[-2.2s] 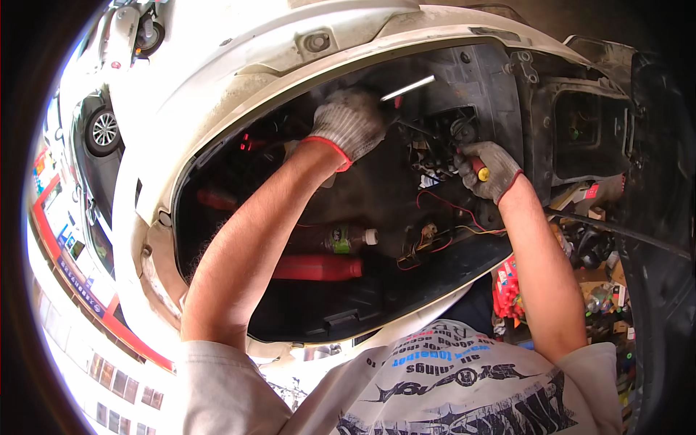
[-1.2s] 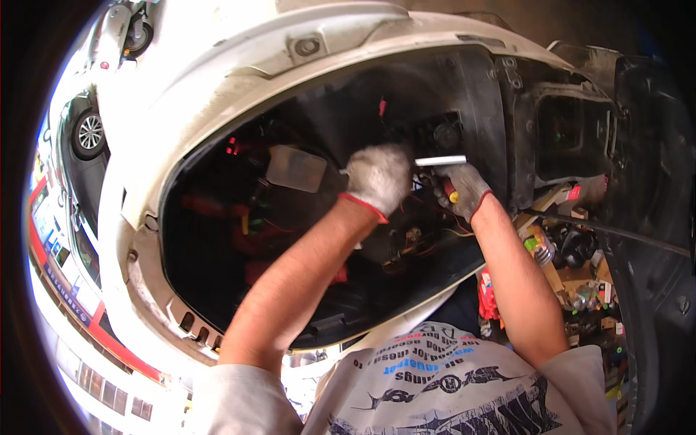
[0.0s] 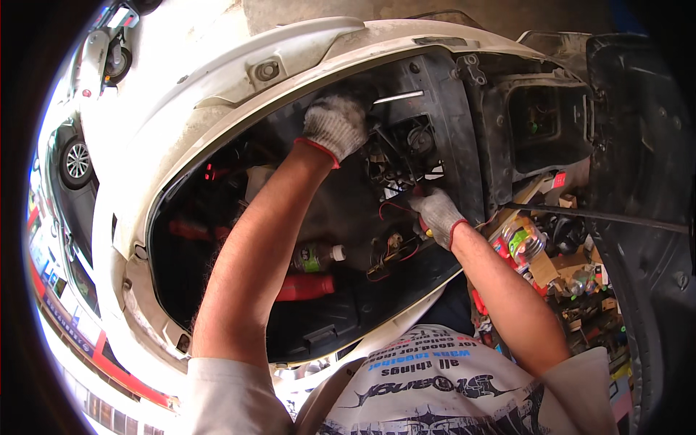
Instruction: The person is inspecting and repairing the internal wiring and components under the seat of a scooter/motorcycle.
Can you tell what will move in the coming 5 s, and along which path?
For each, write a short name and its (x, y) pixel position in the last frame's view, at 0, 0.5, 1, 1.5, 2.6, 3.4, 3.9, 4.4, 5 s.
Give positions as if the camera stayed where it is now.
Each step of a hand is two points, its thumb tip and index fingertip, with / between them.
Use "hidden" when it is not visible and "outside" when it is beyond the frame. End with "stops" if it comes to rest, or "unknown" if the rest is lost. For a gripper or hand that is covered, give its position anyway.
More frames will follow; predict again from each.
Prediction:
long screwdriver with red and yellow handle: (416, 196) (413, 197) (416, 196) (403, 203) (402, 202) (400, 195) (404, 193) (401, 190) (386, 197)
left hand: (375, 122)/(368, 95) (373, 117)/(367, 86) (364, 114)/(360, 85) (369, 108)/(369, 89) (371, 114)/(368, 91) (370, 109)/(370, 80) (373, 112)/(373, 83) (374, 114)/(369, 87) (373, 118)/(365, 90)
right hand: (410, 197)/(407, 196) (404, 201)/(404, 203) (406, 188)/(407, 193) (399, 185)/(398, 189) (393, 194)/(395, 193) (388, 194)/(391, 196) (390, 198)/(399, 197) (393, 177)/(391, 182) (380, 184)/(377, 190)

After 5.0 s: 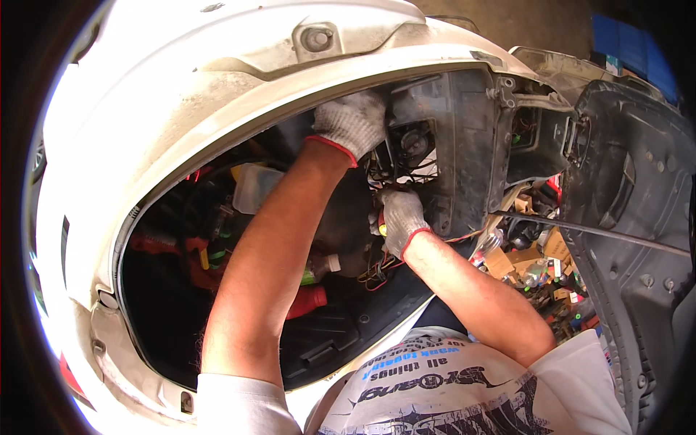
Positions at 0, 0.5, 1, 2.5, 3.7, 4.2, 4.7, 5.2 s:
metal T-handle socket wrench: (388, 117) (391, 118) (388, 114) (400, 120) (402, 113) (404, 113) (397, 114) (388, 112)
long screwdriver with red and yellow handle: (385, 202) (396, 196) (422, 198) (409, 196) (404, 197) (402, 198) (413, 195) (418, 190)
left hand: (377, 116)/(373, 85) (377, 114)/(378, 88) (388, 115)/(384, 83) (384, 128)/(382, 112) (383, 116)/(386, 102) (385, 118)/(390, 102) (382, 119)/(380, 102) (391, 118)/(381, 100)
right hand: (380, 188)/(375, 195) (388, 198)/(388, 198) (418, 212)/(418, 207) (404, 204)/(401, 203) (394, 203)/(395, 200) (390, 204)/(393, 200) (408, 202)/(408, 200) (414, 195)/(413, 198)

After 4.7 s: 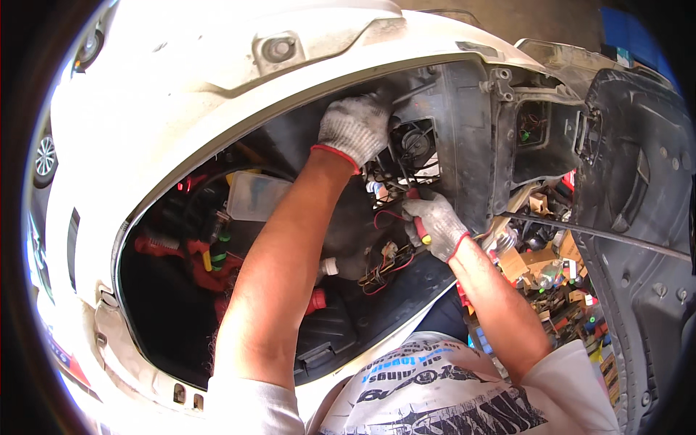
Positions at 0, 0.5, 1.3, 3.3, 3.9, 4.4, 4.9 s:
long screwdriver with red and yellow handle: (412, 196) (417, 191) (399, 198) (403, 204) (407, 197) (400, 201) (399, 203)
left hand: (377, 119)/(375, 101) (386, 117)/(375, 99) (391, 120)/(377, 102) (393, 121)/(382, 109) (379, 116)/(379, 109) (390, 120)/(381, 108) (384, 121)/(384, 111)
right hand: (407, 204)/(407, 201) (413, 196)/(412, 200) (389, 202)/(392, 198) (389, 209)/(392, 209) (395, 203)/(394, 208) (388, 203)/(391, 205) (387, 206)/(391, 208)

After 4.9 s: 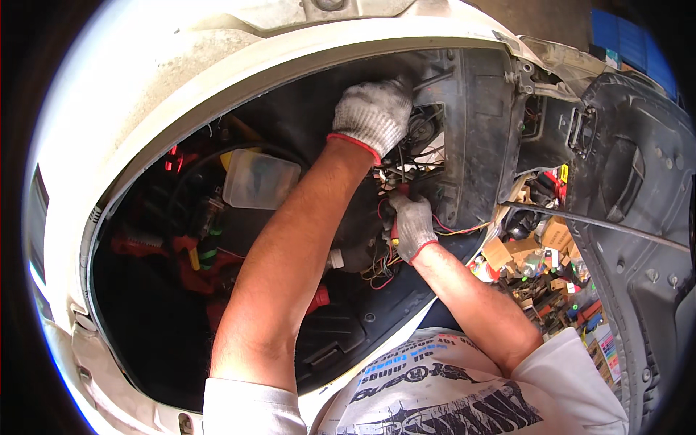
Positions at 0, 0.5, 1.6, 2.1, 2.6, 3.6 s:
metal T-handle socket wrench: (414, 96) (408, 97) (401, 98) (389, 103) (387, 105) (404, 107)
long screwdriver with red and yellow handle: (403, 190) (408, 185) (407, 189) (426, 207) (435, 220) (492, 266)
left hand: (395, 104)/(394, 93) (390, 100)/(389, 94) (400, 104)/(386, 88) (394, 105)/(381, 85) (394, 104)/(378, 83) (385, 124)/(374, 89)
right hand: (391, 194)/(394, 195) (395, 185)/(394, 190) (397, 194)/(394, 197) (419, 215)/(418, 225) (430, 229)/(428, 241) (489, 288)/(487, 282)

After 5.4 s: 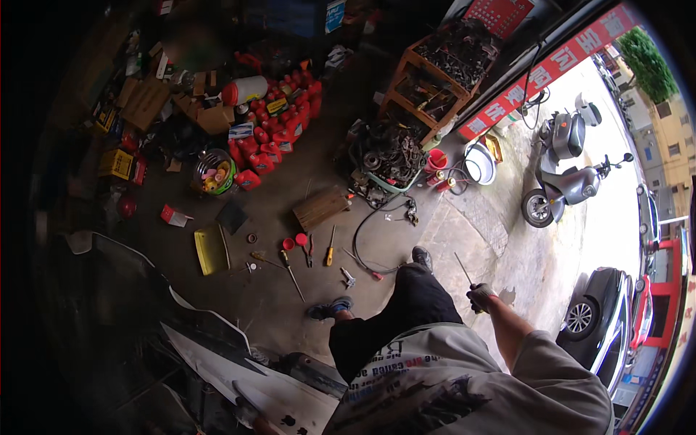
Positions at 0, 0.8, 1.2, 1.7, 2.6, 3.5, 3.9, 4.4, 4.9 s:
long screwdriver with red and yellow handle: (471, 284) (499, 250) (506, 270) (499, 154) hidden hidden hidden hidden hidden
left hand: (236, 407)/(228, 409) (406, 230)/(391, 225) (401, 218)/(386, 218) (395, 182)/(384, 184) (476, 93)/(461, 79) (475, 97)/(467, 84) (479, 94)/(468, 83) (473, 95)/(462, 81) (469, 95)/(459, 80)
right hand: (467, 294)/(470, 292) (496, 255)/(495, 256) (501, 267)/(499, 270) (502, 158)/(496, 160) (443, 125)/(438, 128) (427, 120)/(426, 120) (448, 161)/(448, 160) (487, 224)/(486, 226) (490, 206)/(487, 209)

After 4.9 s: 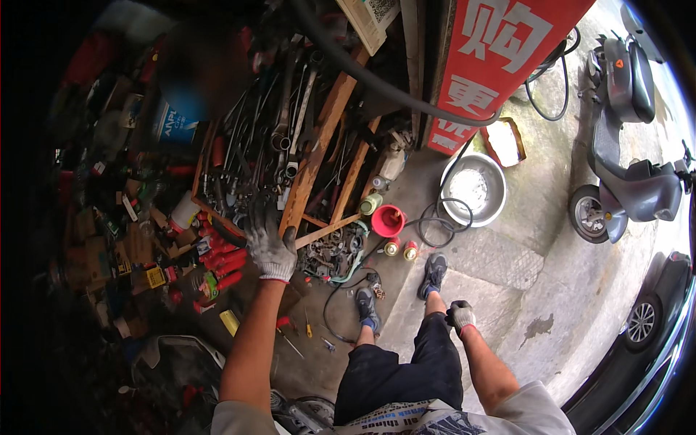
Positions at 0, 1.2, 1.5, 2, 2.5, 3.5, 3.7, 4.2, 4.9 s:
long dark metal bar tool: hidden hidden hidden hidden (397, 151) (311, 345) (295, 384) (262, 409) (233, 403)
left hand: (296, 226)/(267, 203) (299, 229)/(275, 212) (300, 227)/(279, 204) (300, 227)/(279, 203) (300, 228)/(278, 206) (313, 346)/(317, 343) (258, 376)/(263, 372) (262, 418)/(261, 413) (239, 434)/(241, 430)
right hand: (453, 305)/(452, 304) (384, 169)/(385, 163) (381, 169)/(381, 162) (354, 154)/(355, 147) (404, 152)/(408, 148) (298, 338)/(303, 335) (300, 379)/(292, 371) (258, 403)/(259, 396) (222, 369)/(222, 366)

